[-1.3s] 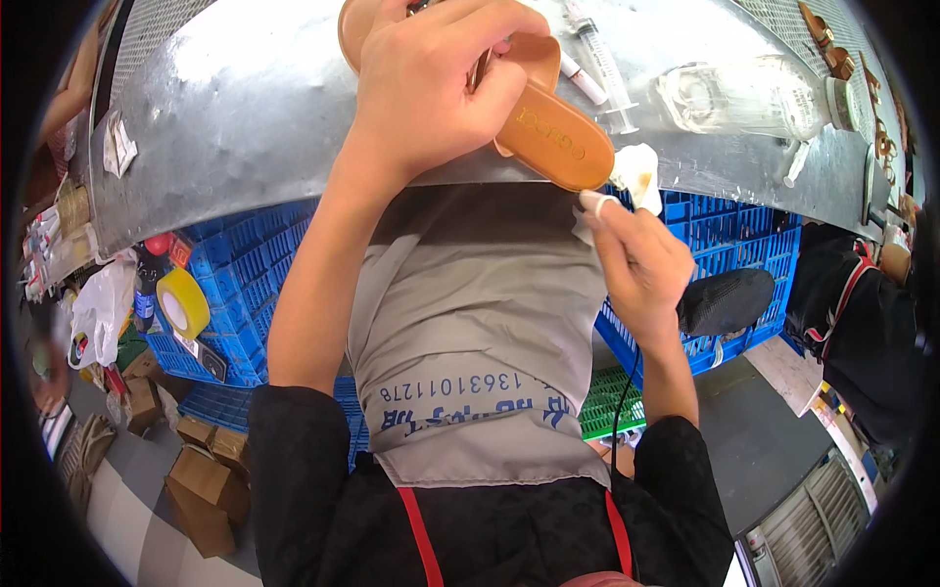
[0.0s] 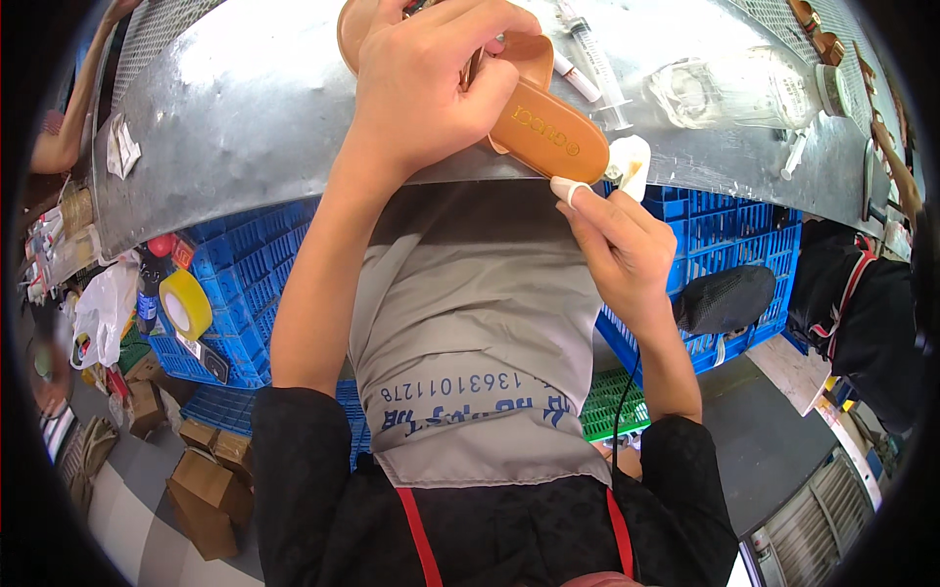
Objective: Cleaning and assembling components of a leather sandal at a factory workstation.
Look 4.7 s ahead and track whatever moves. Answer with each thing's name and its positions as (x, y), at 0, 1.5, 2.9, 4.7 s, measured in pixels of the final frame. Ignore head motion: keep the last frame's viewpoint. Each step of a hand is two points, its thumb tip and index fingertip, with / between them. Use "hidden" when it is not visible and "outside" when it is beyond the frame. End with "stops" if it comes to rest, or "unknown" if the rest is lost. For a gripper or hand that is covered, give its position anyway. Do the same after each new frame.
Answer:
right hand: (572, 216)/(569, 183) (590, 219)/(586, 191) (575, 213)/(560, 178) (597, 218)/(585, 183)

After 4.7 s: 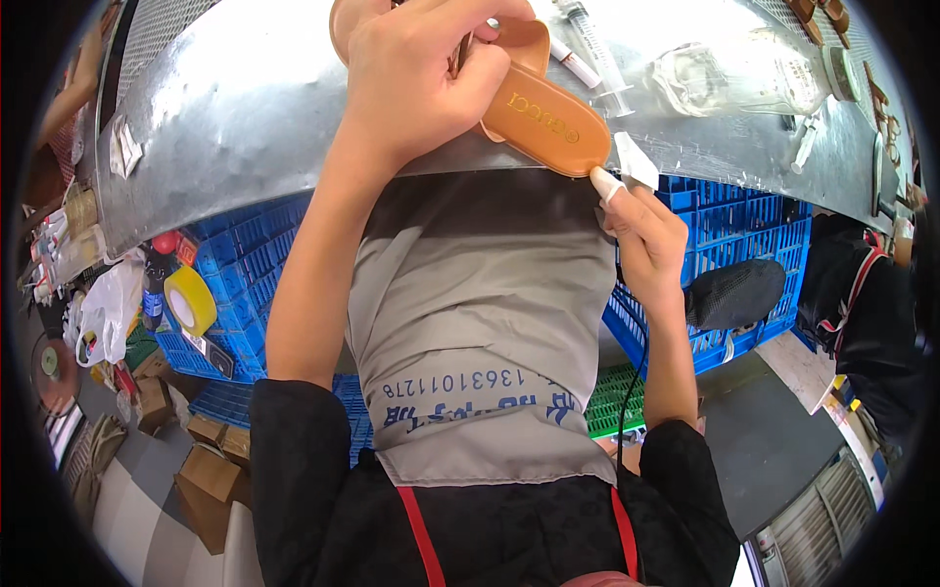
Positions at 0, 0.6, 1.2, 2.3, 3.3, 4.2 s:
tan leather sandal: (482, 78) (487, 77) (485, 77) (481, 80) (475, 71) (399, 82)
white wiping cloth: (624, 167) (626, 170) (611, 173) (629, 167) (575, 226) (591, 233)
left hand: (478, 50)/(517, 24) (478, 50)/(519, 23) (474, 39)/(519, 23) (474, 46)/(523, 27) (485, 53)/(531, 19) (328, 11)/outside
right hand: (603, 210)/(590, 175) (604, 202)/(589, 170) (544, 189)/(525, 154) (625, 198)/(627, 160) (593, 250)/(576, 221) (596, 245)/(580, 213)

